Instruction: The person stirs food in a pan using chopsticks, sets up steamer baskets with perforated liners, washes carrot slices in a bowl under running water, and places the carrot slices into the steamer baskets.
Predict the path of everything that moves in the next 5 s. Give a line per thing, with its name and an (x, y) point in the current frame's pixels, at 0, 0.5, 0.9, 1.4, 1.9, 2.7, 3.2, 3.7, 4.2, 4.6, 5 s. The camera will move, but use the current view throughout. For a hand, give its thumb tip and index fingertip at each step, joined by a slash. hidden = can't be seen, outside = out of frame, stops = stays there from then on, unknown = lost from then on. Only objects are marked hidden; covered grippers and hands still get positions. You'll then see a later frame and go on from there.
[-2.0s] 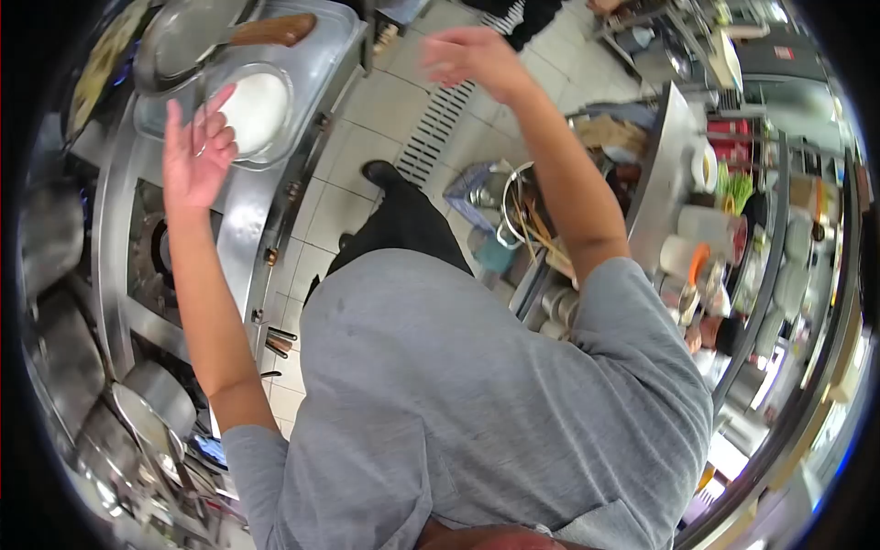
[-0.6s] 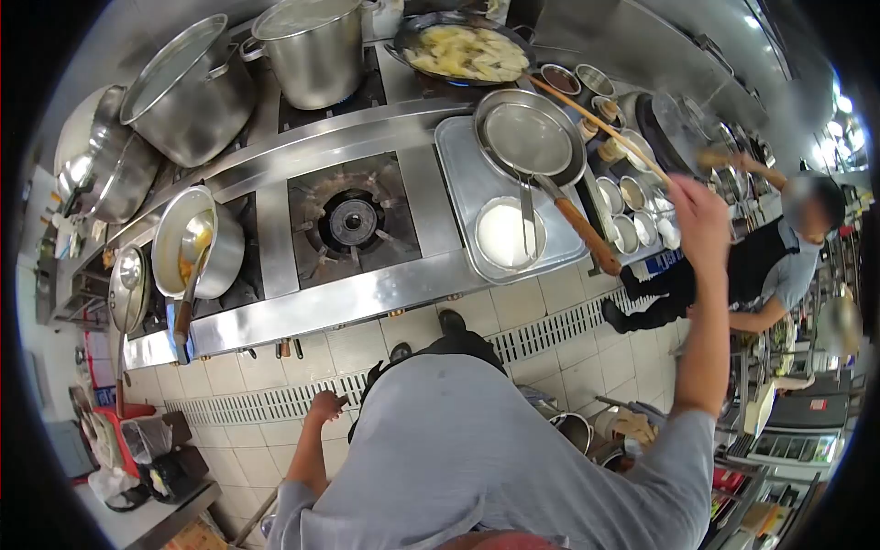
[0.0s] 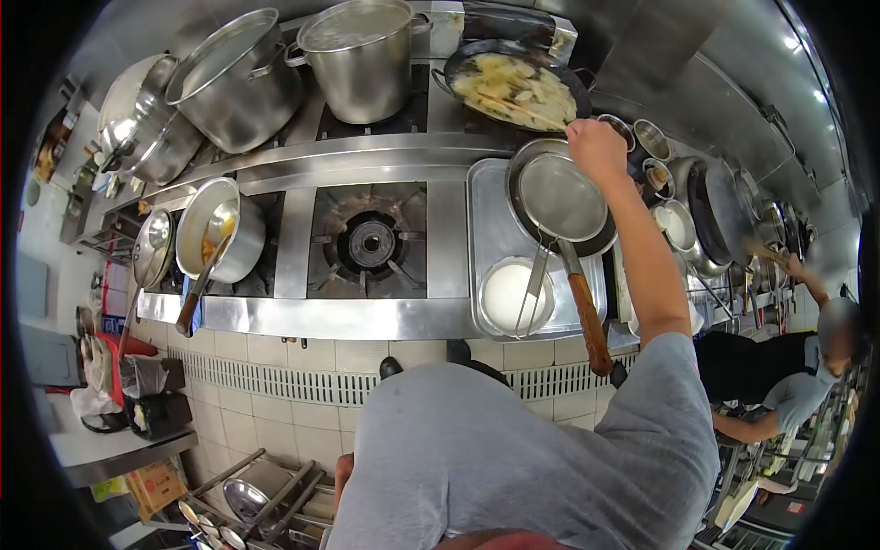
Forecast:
long wooden chopsticks: (529, 113) (578, 119) (587, 125) (584, 117) (556, 103) (547, 88) (579, 102) (593, 114) (548, 104) (548, 113) (541, 109)
left hand: (363, 448)/(358, 449) (351, 427)/(358, 438) (347, 423)/(350, 428) (349, 426)/(352, 433) (351, 426)/(355, 430) (356, 434)/(359, 440) (362, 437)/(362, 440) (351, 422)/(356, 430) (351, 423)/(353, 425) (352, 426)/(352, 427) (344, 416)/(345, 419)
right hand: (572, 128)/(576, 134) (615, 138)/(617, 141) (631, 146)/(634, 152) (622, 136)/(625, 141) (598, 116)/(601, 121) (565, 87)/(571, 92) (616, 114)/(620, 120) (630, 131)/(633, 135) (590, 120)/(596, 128) (589, 129)/(595, 136) (568, 122)/(576, 128)

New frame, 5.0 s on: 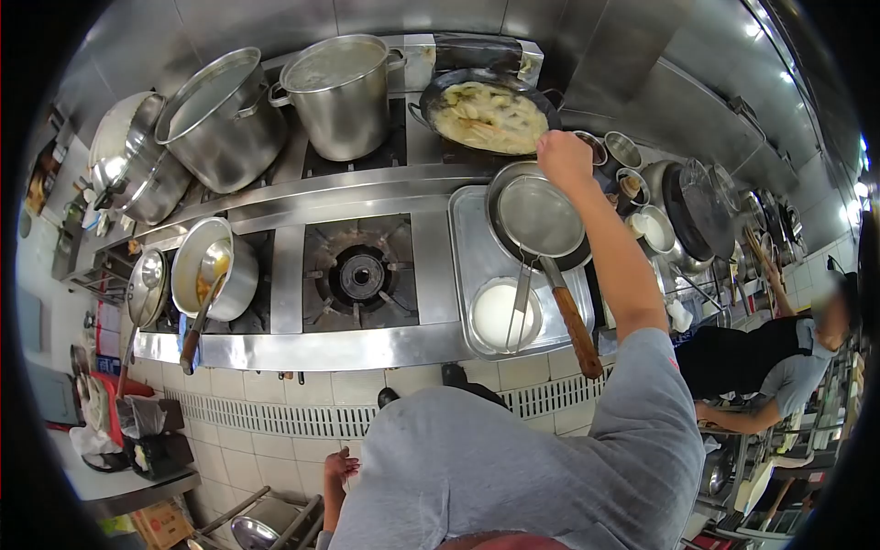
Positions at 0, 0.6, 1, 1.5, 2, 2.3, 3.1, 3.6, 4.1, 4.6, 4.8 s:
long wooden chopsticks: (513, 135) (508, 129) (517, 131) (545, 139) (561, 145) (577, 149) (561, 143) (530, 124) (535, 128) (543, 108) (535, 110)
left hand: (348, 445)/(349, 449) (353, 453)/(355, 456) (354, 452)/(358, 460) (356, 454)/(357, 456) (355, 451)/(355, 454) (353, 453)/(356, 457) (350, 447)/(359, 448) (351, 451)/(359, 456) (359, 456)/(363, 462) stops
right hand: (539, 144)/(546, 149) (544, 146)/(549, 153) (560, 148)/(564, 152) (583, 156)/(588, 162) (590, 157)/(594, 161) (612, 164)/(616, 168) (596, 158)/(600, 163) (552, 129)/(557, 135) (565, 131)/(569, 134) (573, 117)/(577, 120) (553, 117)/(555, 119)

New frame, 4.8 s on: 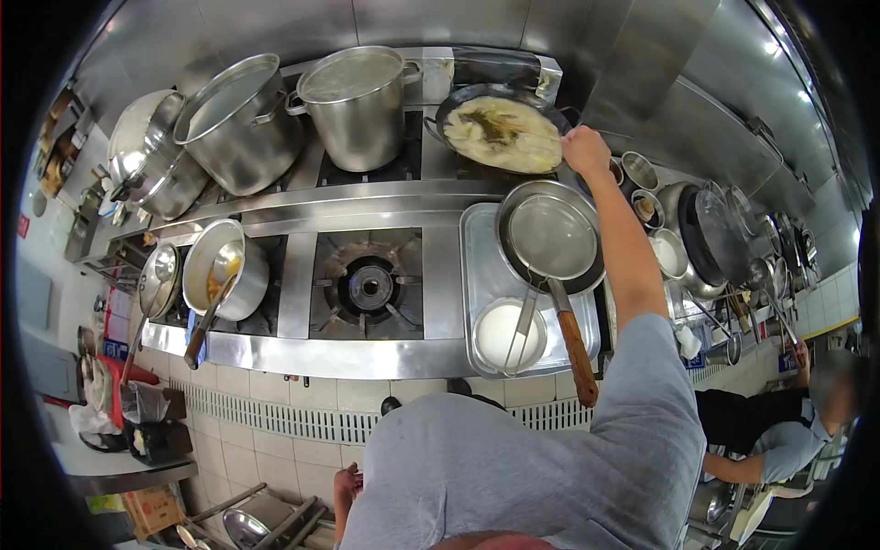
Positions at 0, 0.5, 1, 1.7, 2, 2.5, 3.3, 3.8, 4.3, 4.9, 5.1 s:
long wooden chopsticks: (549, 129) (547, 136) (528, 131) (515, 141) (512, 154) (532, 155) (581, 172) (552, 162) (578, 168) (570, 172) (547, 175)
right hand: (566, 137)/(569, 139) (571, 132)/(574, 134) (549, 128)/(556, 130) (553, 150)/(558, 154) (556, 162)/(562, 168) (571, 172)/(576, 177) (617, 183)/(623, 188) (588, 172)/(595, 179) (620, 182)/(625, 188) (606, 182)/(613, 186) (589, 182)/(593, 184)

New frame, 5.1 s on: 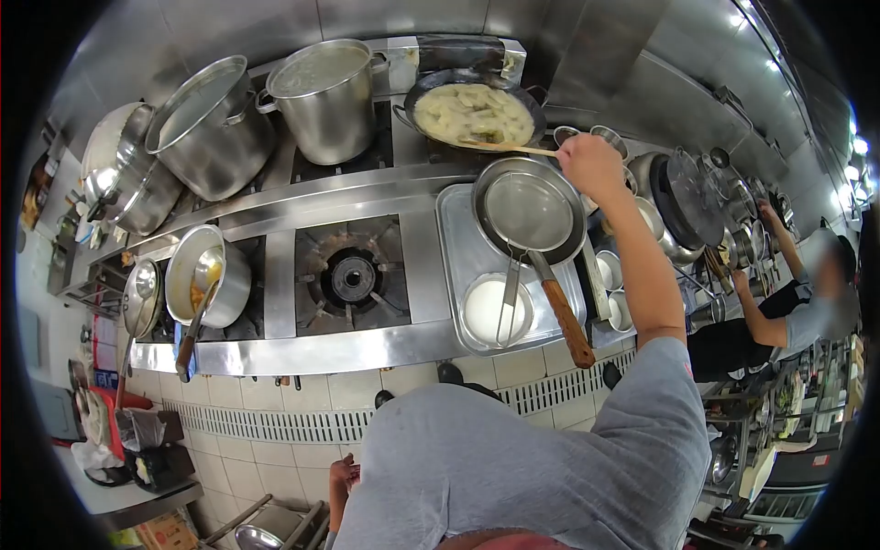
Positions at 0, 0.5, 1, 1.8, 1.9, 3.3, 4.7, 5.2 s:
long wooden chopsticks: (520, 148) (539, 127) (539, 134) (527, 113) (517, 124) (527, 109) (512, 107) (503, 104)
right hand: (562, 152)/(566, 153) (574, 133)/(580, 137) (562, 134)/(567, 140) (562, 117)/(568, 120) (557, 123)/(562, 126) (560, 116)/(566, 118) (548, 106)/(555, 107) (522, 100)/(528, 102)

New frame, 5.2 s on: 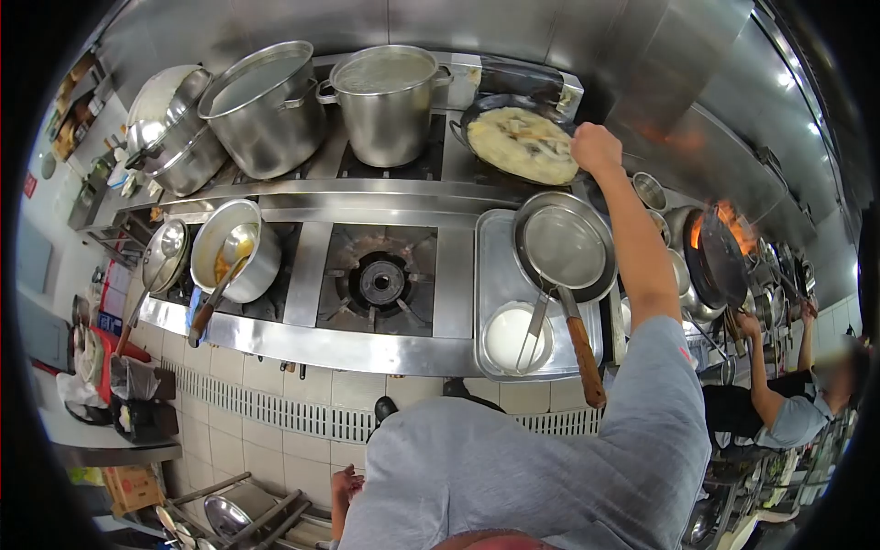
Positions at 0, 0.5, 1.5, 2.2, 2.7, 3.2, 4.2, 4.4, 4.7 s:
long wooden chopsticks: (558, 139) (553, 128) (568, 142) (584, 157) (571, 171) (558, 161) (586, 176) (590, 188) (603, 180)
left hand: (353, 460)/(355, 465) (352, 460)/(356, 465) (351, 454)/(354, 459) (353, 453)/(354, 457) (352, 448)/(351, 449) (348, 449)/(350, 450) (346, 445)/(347, 446) stops
right hand: (577, 138)/(582, 141) (572, 126)/(580, 128) (599, 148)/(603, 152) (623, 171)/(627, 177) (611, 184)/(614, 190) (584, 171)/(589, 176) (615, 191)/(619, 198) (630, 198)/(633, 204) (640, 197)/(647, 202)

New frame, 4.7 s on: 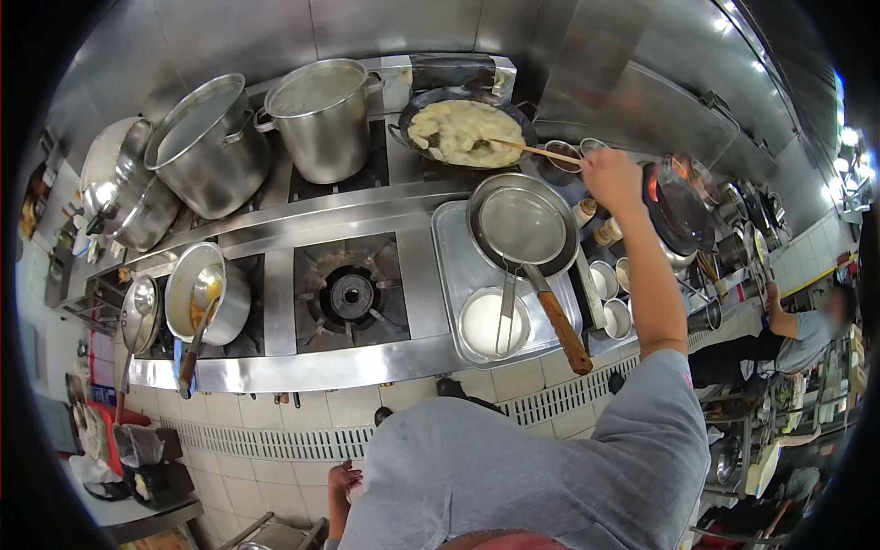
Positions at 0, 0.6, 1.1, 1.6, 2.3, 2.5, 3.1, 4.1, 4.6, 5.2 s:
long wooden chopsticks: (545, 153) (547, 162) (533, 157) (539, 144) (537, 144) (541, 124) (532, 134) (515, 111) (513, 116) (498, 108)
right hand: (585, 162)/(593, 166) (583, 168)/(590, 171) (565, 161)/(572, 165) (573, 150)/(579, 156) (570, 144)/(578, 148) (568, 132)/(575, 136) (562, 133)/(568, 136) (544, 114)/(549, 115) (544, 109)/(548, 108) (532, 104)/(535, 102)

